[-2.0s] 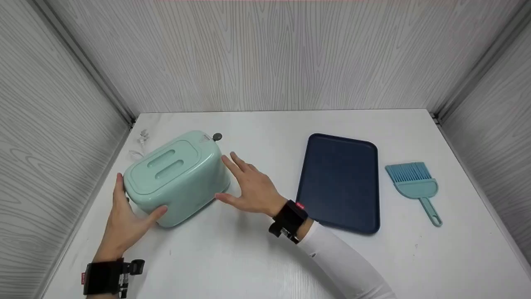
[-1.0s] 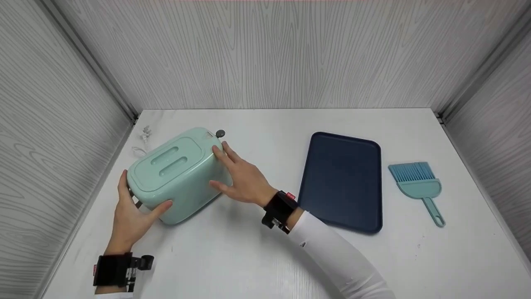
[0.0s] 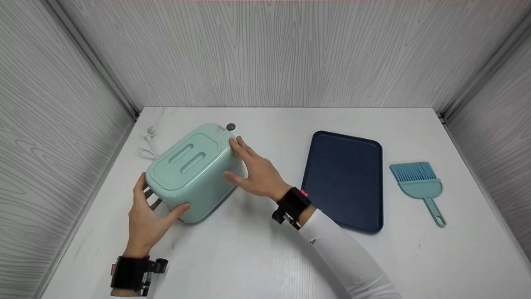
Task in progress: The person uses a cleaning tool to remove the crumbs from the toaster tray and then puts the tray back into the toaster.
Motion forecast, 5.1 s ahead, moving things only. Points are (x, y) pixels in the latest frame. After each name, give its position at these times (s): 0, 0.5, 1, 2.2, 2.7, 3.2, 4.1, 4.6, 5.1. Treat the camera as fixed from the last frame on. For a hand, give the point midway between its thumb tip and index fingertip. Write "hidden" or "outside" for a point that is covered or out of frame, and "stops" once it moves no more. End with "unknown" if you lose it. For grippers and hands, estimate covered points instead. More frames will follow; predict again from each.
mint green toaster: (195, 172) (204, 170) (215, 168) (234, 167) (243, 165) (249, 164) (253, 163) stops
left hand: (163, 185) (175, 186) (186, 184) (206, 179) (217, 179) (227, 180) (231, 171) (240, 172) (240, 171)
right hand: (225, 152) (234, 148) (244, 146) (258, 149) (266, 146) (271, 141) (277, 158) (275, 191) (273, 202)

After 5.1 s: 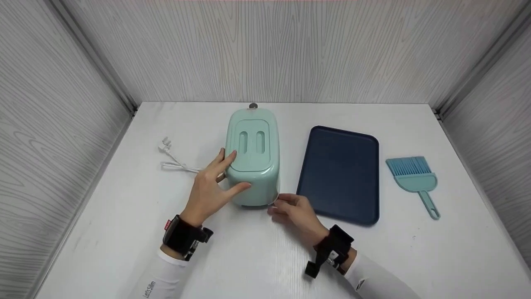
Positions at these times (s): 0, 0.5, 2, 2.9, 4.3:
right hand: (271, 195) (269, 198) (256, 202) (256, 202) (256, 214)

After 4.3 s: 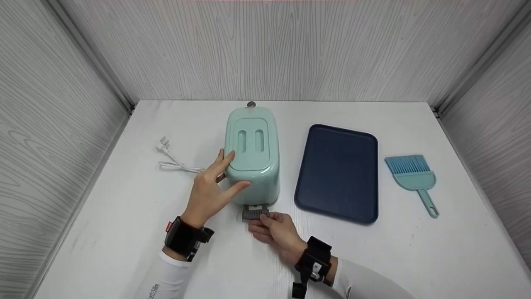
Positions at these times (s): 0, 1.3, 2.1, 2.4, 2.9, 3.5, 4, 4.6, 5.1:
metal crumb tray with gray handle: (256, 211) (255, 211) (255, 218) (255, 221) (256, 225) (256, 231) (257, 234) (258, 238) (261, 242)
right hand: (255, 213) (260, 204) (261, 214) (261, 220) (262, 229) (263, 241) (265, 247) (269, 253) (273, 262)

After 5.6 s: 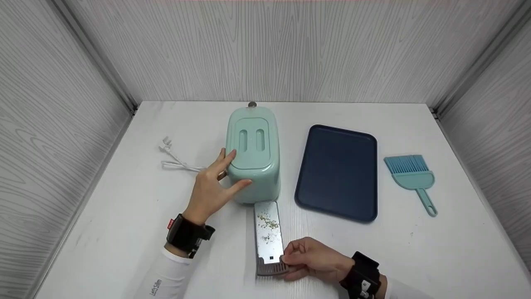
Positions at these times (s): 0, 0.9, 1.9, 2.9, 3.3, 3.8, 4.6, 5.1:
metal crumb tray with gray handle: (269, 237) (293, 223) (312, 199) (325, 182) (327, 178) (330, 170) stops
left hand: (240, 162) (240, 162) (242, 174) (298, 200) (308, 195) (316, 187) stops
right hand: (282, 256) (305, 244) (321, 220) (330, 202) (331, 196) (332, 189) (338, 184) (380, 170)

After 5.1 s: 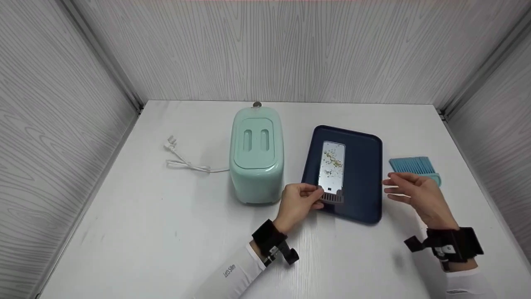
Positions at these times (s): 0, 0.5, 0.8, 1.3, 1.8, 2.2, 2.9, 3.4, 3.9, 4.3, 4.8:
teal hand brush: (416, 172) (416, 172) (416, 172) (416, 172) (417, 180) (419, 180) (422, 171) (427, 162) (427, 155) (413, 150) (392, 150)
right hand: (385, 172) (423, 171) (429, 176) (428, 187) (423, 194) (428, 192) (435, 176) (438, 171) (440, 169) (429, 163) (411, 164)

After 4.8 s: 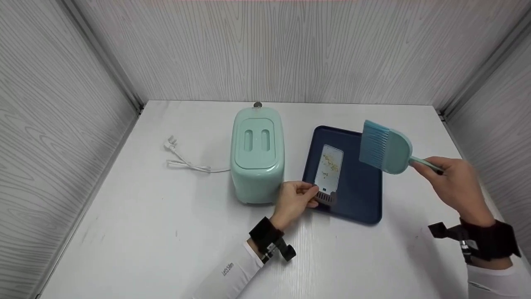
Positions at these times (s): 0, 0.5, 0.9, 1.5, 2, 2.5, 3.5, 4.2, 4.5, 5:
teal hand brush: (392, 150) (367, 152) (352, 160) (345, 176) (339, 180) (342, 177) (349, 159) (345, 172) (343, 177) (346, 172)
right hand: (411, 164) (386, 163) (371, 171) (374, 179) (365, 179) (367, 174) (373, 162) (373, 175) (369, 179) (367, 176)

